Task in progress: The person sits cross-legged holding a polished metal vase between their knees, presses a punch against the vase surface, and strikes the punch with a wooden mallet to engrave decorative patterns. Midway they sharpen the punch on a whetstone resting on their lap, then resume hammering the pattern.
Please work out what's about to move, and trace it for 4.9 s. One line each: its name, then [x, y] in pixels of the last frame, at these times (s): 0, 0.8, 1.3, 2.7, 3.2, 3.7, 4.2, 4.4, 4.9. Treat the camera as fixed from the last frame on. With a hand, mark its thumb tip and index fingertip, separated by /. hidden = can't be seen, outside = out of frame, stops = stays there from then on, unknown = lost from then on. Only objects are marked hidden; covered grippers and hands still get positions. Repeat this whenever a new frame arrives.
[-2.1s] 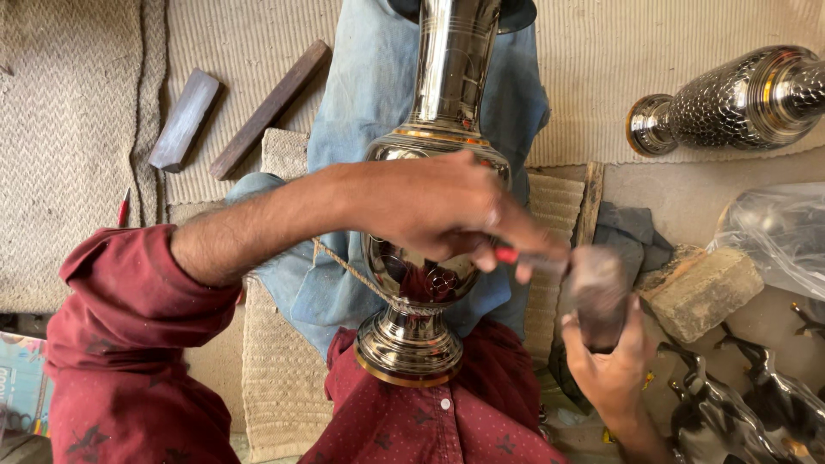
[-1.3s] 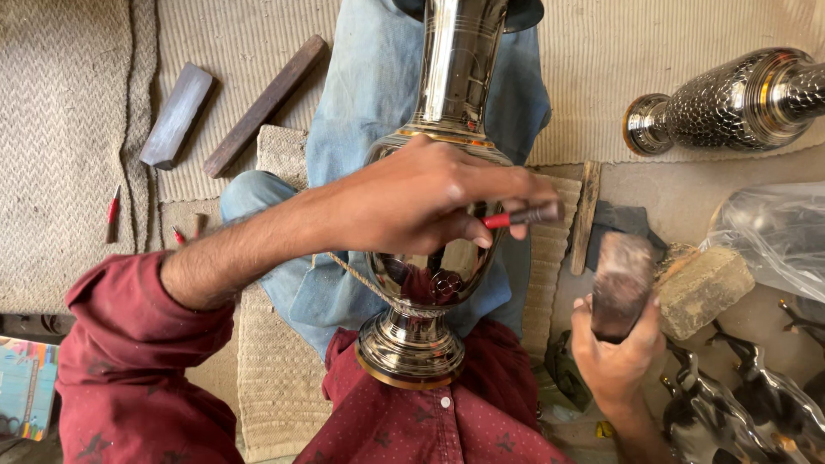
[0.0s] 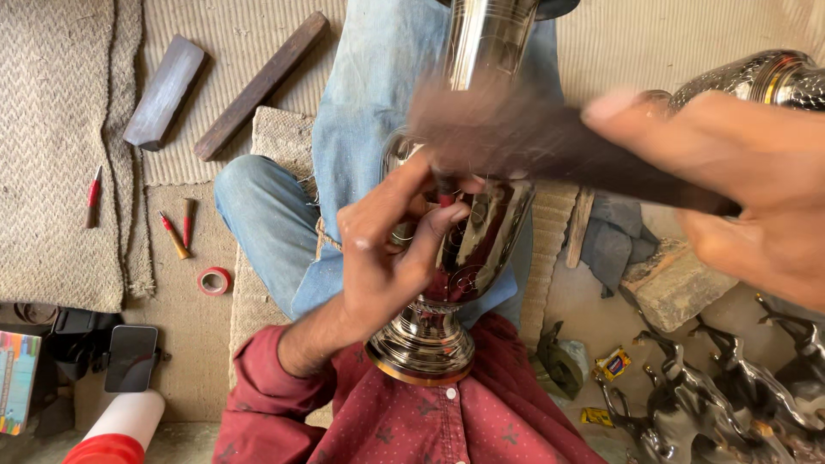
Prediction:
red-taped metal punch: [445, 191] [410, 223] [484, 172] [547, 220] [559, 216] [484, 207] [502, 217] [469, 200] [420, 217]
dark wooden mallet: [567, 148] [474, 160] [590, 111] [619, 246] [608, 264] [628, 207] [625, 186] [602, 166] [517, 128]
left hand: [455, 206]/[445, 146] [428, 219]/[369, 198] [484, 189]/[476, 143] [502, 229]/[595, 208] [494, 228]/[596, 208] [472, 235]/[500, 177] [472, 231]/[529, 184] [464, 222]/[480, 170] [438, 226]/[409, 198]
right hand: [647, 175]/[607, 39] [688, 182]/[528, 131] [688, 182]/[674, 102] [570, 279]/[643, 242] [550, 283]/[623, 267] [607, 256]/[680, 223] [645, 254]/[684, 175] [650, 233]/[645, 136] [707, 185]/[613, 126]

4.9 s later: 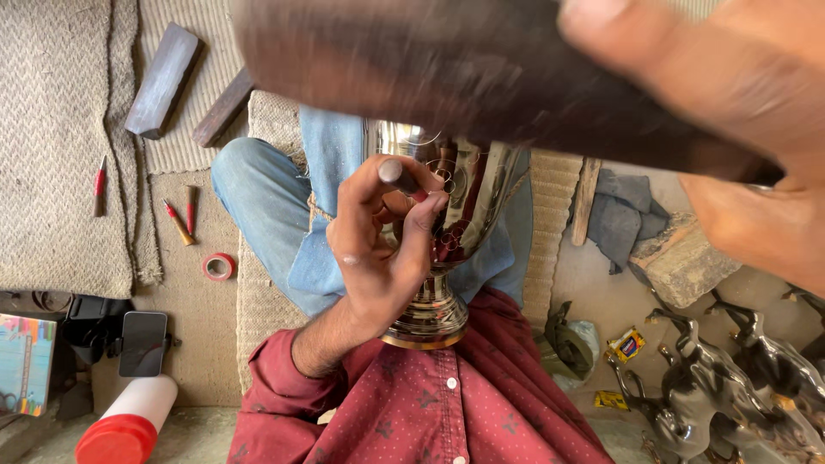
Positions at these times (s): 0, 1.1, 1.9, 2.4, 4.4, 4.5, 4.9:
polished metal vase: [445, 157] [445, 157] [445, 157] [445, 157] hidden [652, 23] [651, 18]
red-taped metal punch: [409, 186] [219, 189] [223, 240] [182, 166] [394, 105] [389, 115] [452, 238]
dark wooden mallet: [496, 77] [620, 135] [572, 189] [539, 226] stops
grey whetstone: [162, 80] [162, 80] [162, 80] [162, 80] [430, 111] [429, 113] [419, 106]
thin rope loop: [436, 269] [436, 269] [413, 233] [491, 283] [410, 337] stops
left hand: [429, 195]/[396, 166] [237, 185]/[188, 171] [238, 216]/[228, 199] [212, 136]/[192, 138] [408, 132]/[437, 63] [400, 134]/[418, 67] [411, 245]/[438, 219]
right hand: [705, 133]/[596, 68] [581, 168]/[649, 100] [561, 61]/[551, 54] [463, 372]/[459, 365] unknown

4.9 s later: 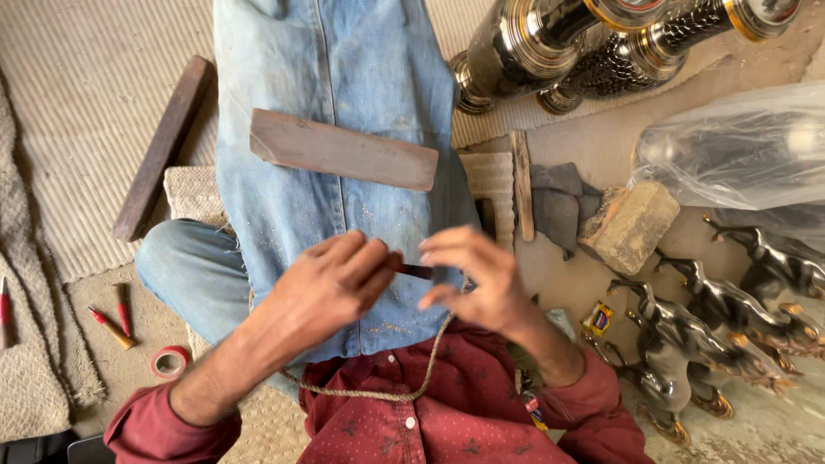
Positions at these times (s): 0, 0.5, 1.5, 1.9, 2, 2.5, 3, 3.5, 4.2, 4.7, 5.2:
red-taped metal punch: [407, 269] [466, 211] [482, 210] [455, 202] [456, 202] [414, 177] [456, 198] [446, 191] [416, 171] [446, 191] [441, 188]
grey whetstone: [343, 150] [358, 167] [375, 163] [375, 163] [376, 162] [373, 161] [385, 162] [386, 161] [381, 158] [387, 162] [380, 160]
left hand: [369, 287]/[389, 255] [311, 197]/[303, 116] [341, 191]/[340, 115] [341, 189]/[338, 113] [342, 190]/[339, 113] [342, 186]/[337, 116] [350, 179]/[343, 117] [351, 178]/[345, 117] [351, 177]/[345, 115] [353, 176]/[346, 115] [345, 180]/[338, 118]
right hand: [432, 273]/[441, 251] [458, 220]/[444, 195] [476, 209]/[454, 195] [480, 216]/[457, 197] [487, 221]/[462, 202] [448, 198]/[420, 174] [464, 199]/[438, 179] [448, 189]/[424, 172] [444, 190]/[416, 165] [447, 188]/[417, 167] [449, 194]/[424, 172]

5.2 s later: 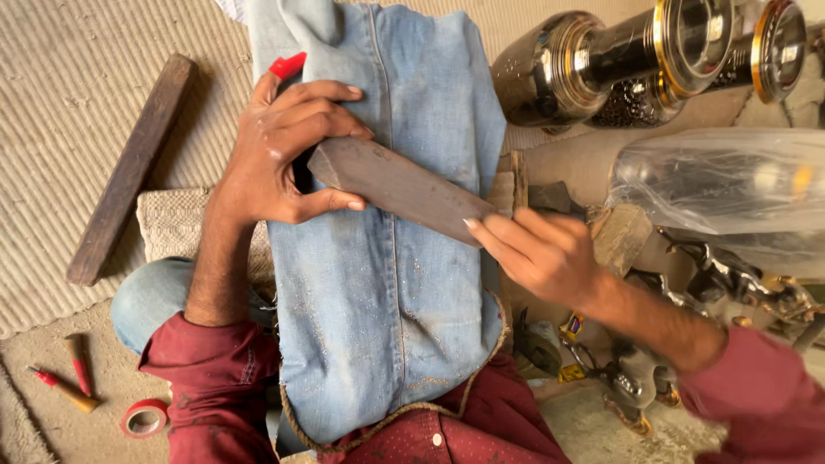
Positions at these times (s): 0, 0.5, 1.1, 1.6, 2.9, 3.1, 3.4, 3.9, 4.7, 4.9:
red-taped metal punch: [470, 223] [422, 197] [400, 181] [454, 218] [455, 210] [420, 190] [482, 225] [473, 221] [483, 226] [379, 161]
grey whetstone: [401, 188] [385, 187] [380, 182] [401, 189] [403, 190] [393, 183] [408, 191] [407, 189] [408, 190] [376, 180]
right hand: [476, 228]/[454, 207] [451, 216]/[427, 194] [456, 215]/[436, 196] [475, 226]/[446, 202] [482, 224]/[455, 204] [455, 209]/[429, 191] [488, 227]/[463, 208] [474, 219]/[449, 200] [483, 223]/[456, 202] [441, 201]/[418, 180]

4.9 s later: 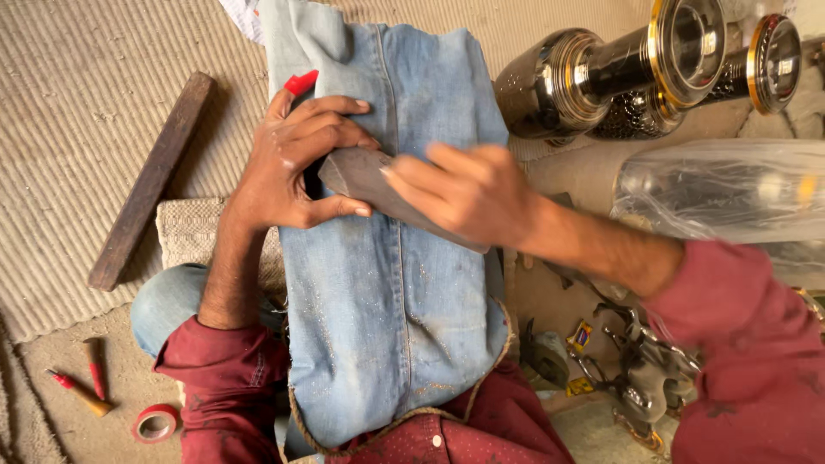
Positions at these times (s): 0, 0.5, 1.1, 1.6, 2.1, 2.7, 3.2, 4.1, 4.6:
red-taped metal punch: [387, 171] [385, 168] [484, 230] [485, 231] [487, 227] [498, 234] [521, 231] [500, 243] [486, 235]
grey whetstone: [384, 189] [381, 188] [418, 199] stops
right hand: [447, 210]/[424, 189] [448, 212]/[426, 189] [487, 229]/[459, 207] [492, 232]/[457, 206] [517, 240]/[493, 226] [510, 244]/[496, 231] [521, 238]/[498, 231] [523, 246]/[506, 237] [502, 219]/[467, 201]

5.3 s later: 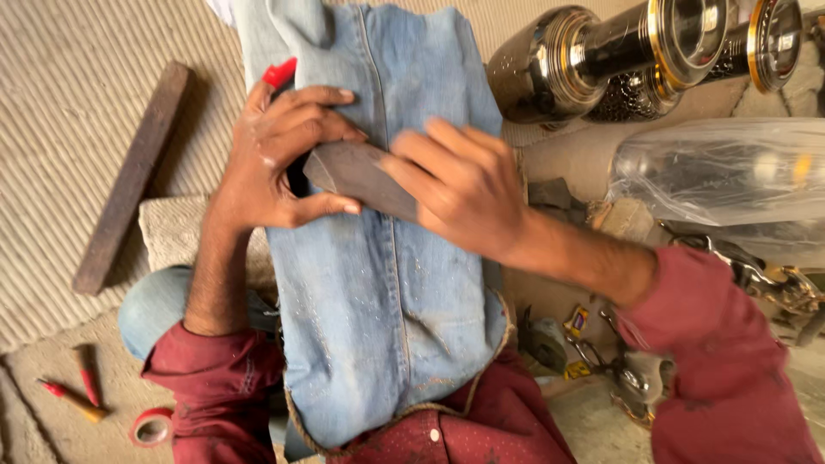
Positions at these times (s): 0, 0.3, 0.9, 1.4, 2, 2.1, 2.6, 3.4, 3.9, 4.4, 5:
red-taped metal punch: [382, 162] [385, 165] [456, 202] [487, 227] [400, 161] [396, 162] [449, 197] [397, 154] [442, 191] [474, 220] [438, 187]
grey whetstone: [374, 180] [374, 182] [404, 189] [409, 190] [382, 177] [380, 179] [406, 185] [380, 175] [403, 186] [408, 187] [401, 181]
left hand: [364, 215]/[356, 142] [364, 214]/[355, 141] [374, 212]/[364, 143] [375, 212]/[365, 142] [374, 211]/[363, 138] [374, 211]/[363, 140] [379, 208]/[369, 142] stops
right hand: [446, 199]/[422, 180] [447, 193]/[425, 180] [482, 210]/[452, 192] [504, 220]/[475, 203] [467, 199]/[441, 182] [465, 196]/[438, 179] [483, 203]/[451, 184] [451, 181]/[426, 168] [481, 204]/[455, 188] [495, 213]/[464, 198] [468, 197]/[441, 180]

